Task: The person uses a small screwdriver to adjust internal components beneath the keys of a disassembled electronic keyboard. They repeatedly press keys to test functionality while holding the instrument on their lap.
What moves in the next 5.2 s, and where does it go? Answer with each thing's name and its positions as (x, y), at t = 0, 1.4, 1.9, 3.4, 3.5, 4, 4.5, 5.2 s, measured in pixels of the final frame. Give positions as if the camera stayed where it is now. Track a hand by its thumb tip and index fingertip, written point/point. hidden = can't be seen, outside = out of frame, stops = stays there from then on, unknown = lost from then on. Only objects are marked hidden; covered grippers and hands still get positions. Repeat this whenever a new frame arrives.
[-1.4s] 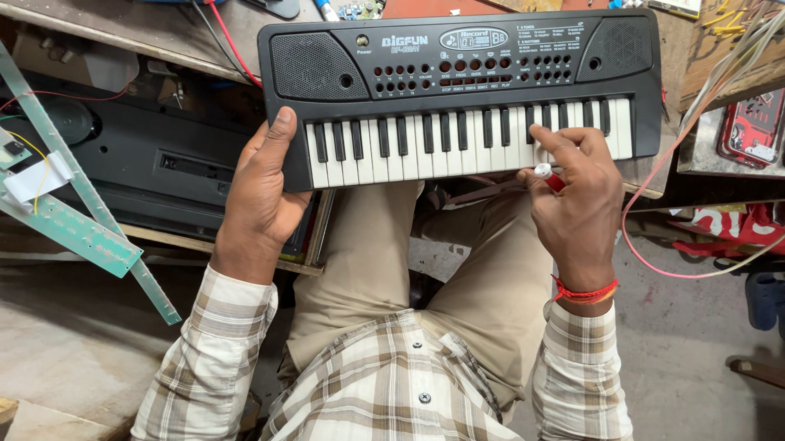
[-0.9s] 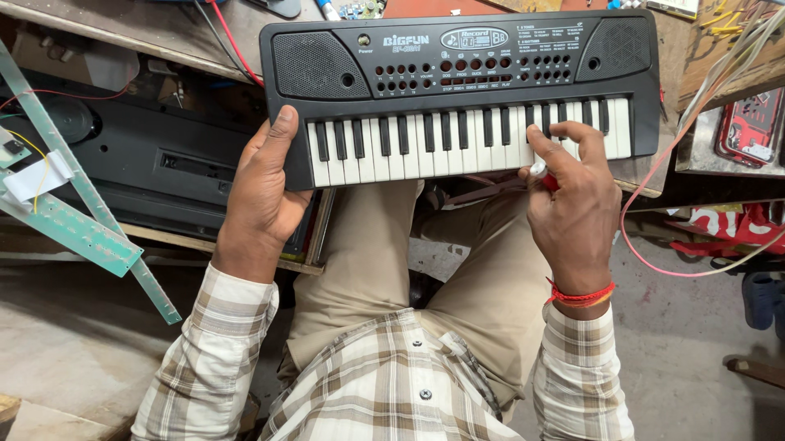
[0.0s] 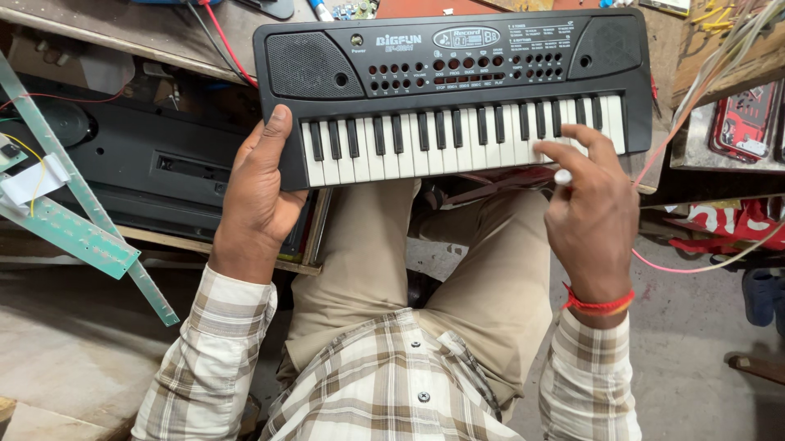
small red screwdriver with white cap: (563, 179) (562, 189) (570, 177) (533, 205) (526, 211) (468, 228) (547, 233) (512, 190)
left hand: (279, 110)/(305, 106) (277, 108)/(304, 103) (278, 109)/(304, 102) (278, 106)/(304, 103) (278, 106)/(302, 103) (278, 107)/(303, 101) (274, 106)/(303, 102) (264, 135)/(289, 124)
right hand: (573, 188)/(540, 142) (574, 194)/(545, 147) (582, 180)/(561, 134) (547, 204)/(540, 152) (539, 209)/(534, 152) (492, 221)/(470, 157) (538, 211)/(523, 180) (406, 193)/(395, 166)

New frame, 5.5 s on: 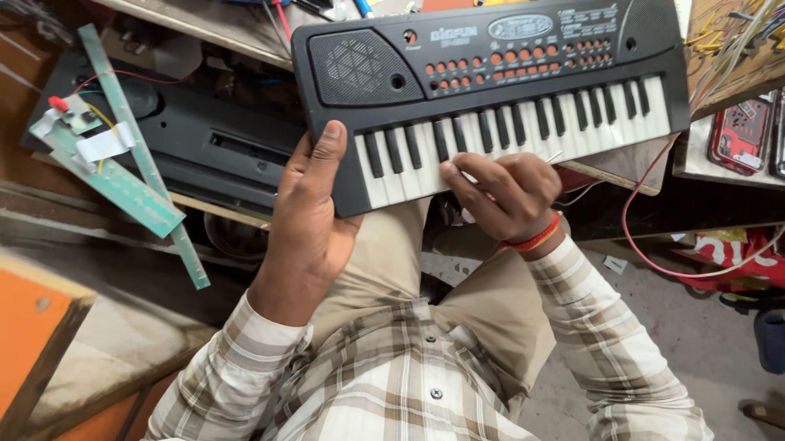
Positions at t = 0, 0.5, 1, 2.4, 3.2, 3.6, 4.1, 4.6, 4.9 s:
black toy keyboard top shell with keys: (493, 98) (543, 134) (706, 11) (501, 123) (480, 116) (478, 115) (479, 115) (493, 89) (499, 86)
small red screwdriver with white cap: (552, 158) (558, 247) outside (618, 153) (474, 0) (466, 7) outside (512, 101) (496, 99)
left hand: (331, 126)/(351, 121) (349, 248)/(399, 170) (428, 45)/outside (365, 177)/(359, 158) (350, 157)/(361, 145) (329, 136)/(360, 134) (339, 143)/(379, 145) (347, 94)/(394, 99) (340, 86)/(389, 89)
right hand: (464, 161)/(442, 162) (549, 164)/(559, 178) outside (584, 131)/(593, 136) (451, 21)/(452, 4) (459, 23)/(454, 16) outside (503, 103)/(483, 85) (507, 93)/(483, 88)

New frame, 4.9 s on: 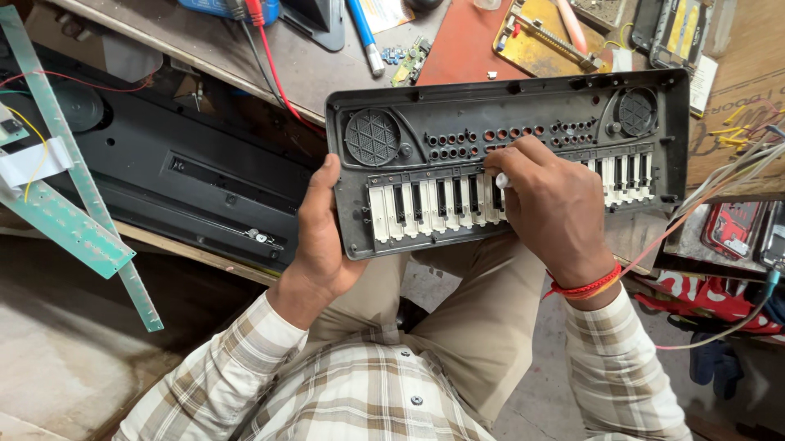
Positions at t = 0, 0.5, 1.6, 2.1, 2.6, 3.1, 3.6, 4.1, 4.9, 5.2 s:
black toy keyboard top shell with keys: (508, 162) (507, 161) (522, 131) stops
small red screwdriver with white cap: (503, 181) (480, 177) (503, 130) (537, 115) (597, 130) (554, 138) (550, 141) (527, 137) (537, 130) (528, 131)
left hand: (330, 155)/(386, 155) (327, 174)/(393, 172) (358, 168)/(377, 158) (449, 180)/(453, 168) (474, 144)/(468, 140) (471, 131)/(472, 129) stops
right hand: (516, 176)/(491, 167) (500, 165)/(500, 175) (479, 140)/(498, 124) (497, 129)/(515, 109) (612, 118)/(640, 108) (570, 123)/(589, 107) (556, 133)/(576, 113) (539, 126)/(558, 104) (517, 128)/(572, 124) (523, 140)/(555, 133)

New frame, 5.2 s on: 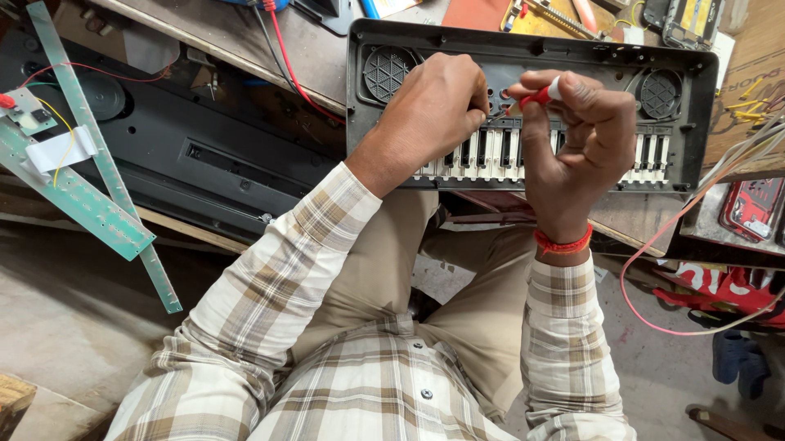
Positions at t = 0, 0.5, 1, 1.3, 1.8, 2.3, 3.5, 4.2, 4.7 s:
small red screwdriver with white cap: (535, 98) (542, 100) (540, 94) (539, 94) (536, 99) (539, 93) (532, 89) (525, 106) (610, 181)
left hand: (479, 110)/(477, 107) (479, 110)/(478, 107) (481, 110)/(481, 108) (481, 111)/(479, 107) (483, 111)/(482, 108) (481, 110)/(480, 107) (482, 111)/(480, 108) (480, 111)/(477, 109) (417, 112)/(407, 100)
right hand: (529, 107)/(562, 98) (523, 94)/(570, 91) (524, 99)/(572, 88) (511, 105)/(563, 82) (514, 99)/(558, 98) (517, 99)/(570, 84) (523, 88)/(559, 84) (513, 97)/(541, 103) (603, 180)/(660, 200)

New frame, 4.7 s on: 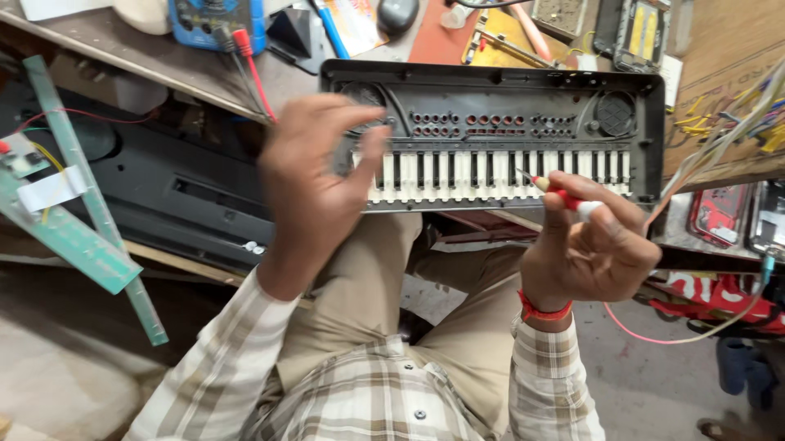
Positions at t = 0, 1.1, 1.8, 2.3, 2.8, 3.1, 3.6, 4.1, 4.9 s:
black toy keyboard top shell with keys: (491, 137) (469, 163) (409, 262) (410, 246) (415, 234) (418, 233) (416, 238) (462, 171) (468, 136)
small red screwdriver with white cap: (561, 196) (612, 231) (596, 248) (628, 60) (608, 68) (608, 69) (594, 74) (620, 98) (524, 191)
left hand: (376, 139)/(366, 129) (375, 236)/(394, 207) (323, 303)/(310, 276) (332, 301)/(326, 271) (334, 298)/(346, 264) (334, 303)/(350, 269) (334, 309)/(354, 276) (370, 244)/(394, 211) (424, 248)/(416, 245)
right hand: (555, 194)/(607, 211) (620, 225)/(681, 253) (597, 252)/(662, 261) (603, 61)/(612, 54) (589, 82)/(609, 83) (591, 81)/(607, 83) (584, 80)/(608, 88) (581, 93)/(591, 93) (494, 176)/(502, 175)

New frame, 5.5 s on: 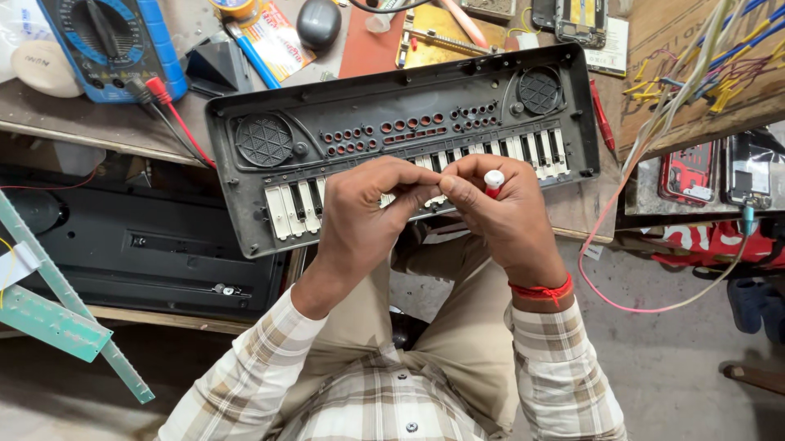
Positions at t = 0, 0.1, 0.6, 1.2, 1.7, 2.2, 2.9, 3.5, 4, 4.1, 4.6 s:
small red screwdriver with white cap: (493, 184) (500, 181) (539, 162) (460, 151) (446, 148) (439, 150) (549, 96) (479, 131) (479, 126) (477, 125) (444, 114)
left hand: (439, 188)/(438, 176) (440, 188)/(438, 176) (401, 158)/(404, 149) (425, 234)/(407, 149) (394, 219)/(407, 149) (385, 209)/(403, 145) (384, 209)/(402, 143) (392, 218)/(403, 143) (387, 214)/(401, 145) stops
right hand: (447, 181)/(445, 188) (451, 178)/(449, 183) (493, 146)/(491, 152) (435, 153)/(436, 141) (434, 148)/(428, 136) (429, 147)/(420, 140) (528, 101)/(565, 46) (455, 119)/(497, 121) (454, 113)/(495, 117) (453, 115)/(492, 116) (457, 106)/(465, 54)

